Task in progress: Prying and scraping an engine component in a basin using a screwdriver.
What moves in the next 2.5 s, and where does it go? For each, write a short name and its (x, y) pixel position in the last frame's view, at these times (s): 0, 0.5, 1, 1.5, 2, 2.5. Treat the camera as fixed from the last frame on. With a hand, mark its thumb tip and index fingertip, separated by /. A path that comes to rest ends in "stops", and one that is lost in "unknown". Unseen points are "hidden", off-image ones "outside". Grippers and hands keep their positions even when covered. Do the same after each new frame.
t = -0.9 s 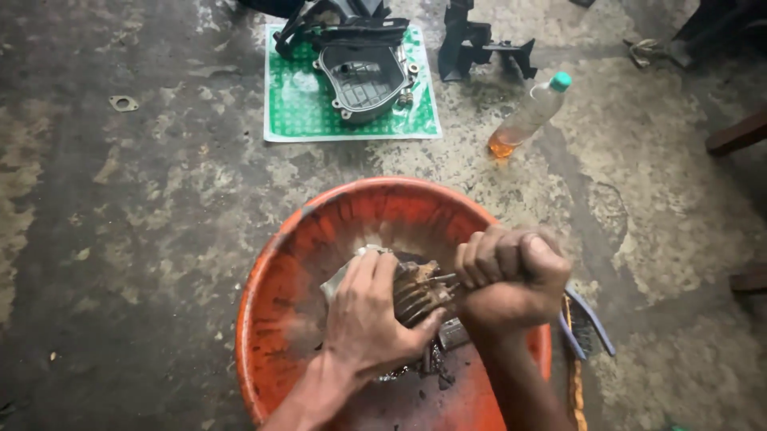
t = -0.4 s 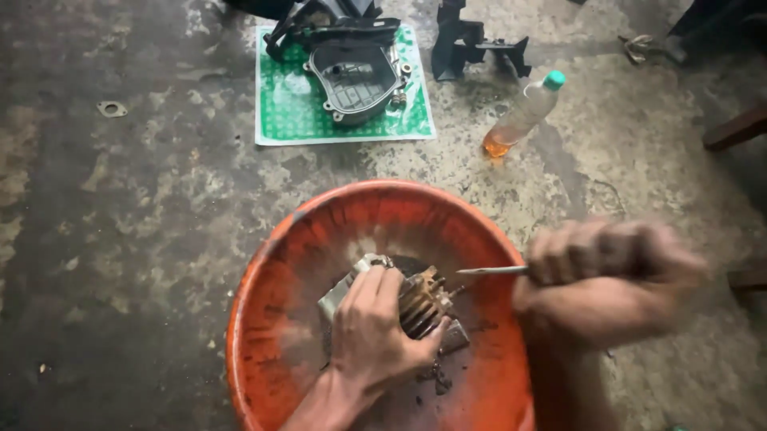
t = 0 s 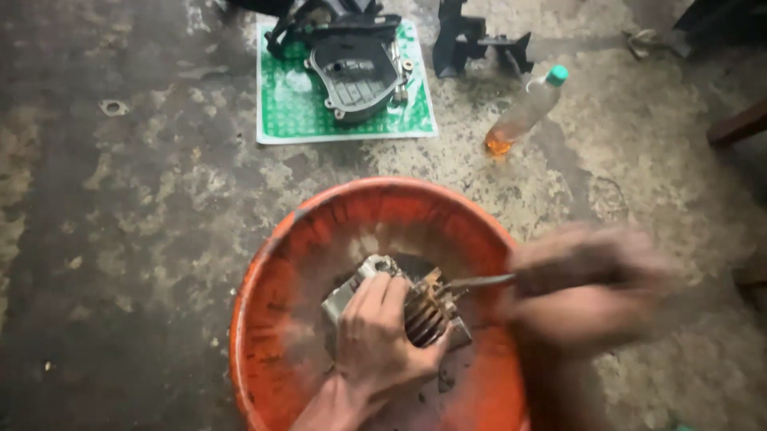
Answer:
dark-handled screwdriver: (521, 277) (483, 280) (465, 276) (470, 275) (474, 283) (475, 272)
right hand: (645, 237)/(603, 280) (524, 247)/(519, 284) (535, 220)/(516, 256) (538, 217)/(522, 253) (556, 227)/(530, 263) (556, 223)/(537, 260)

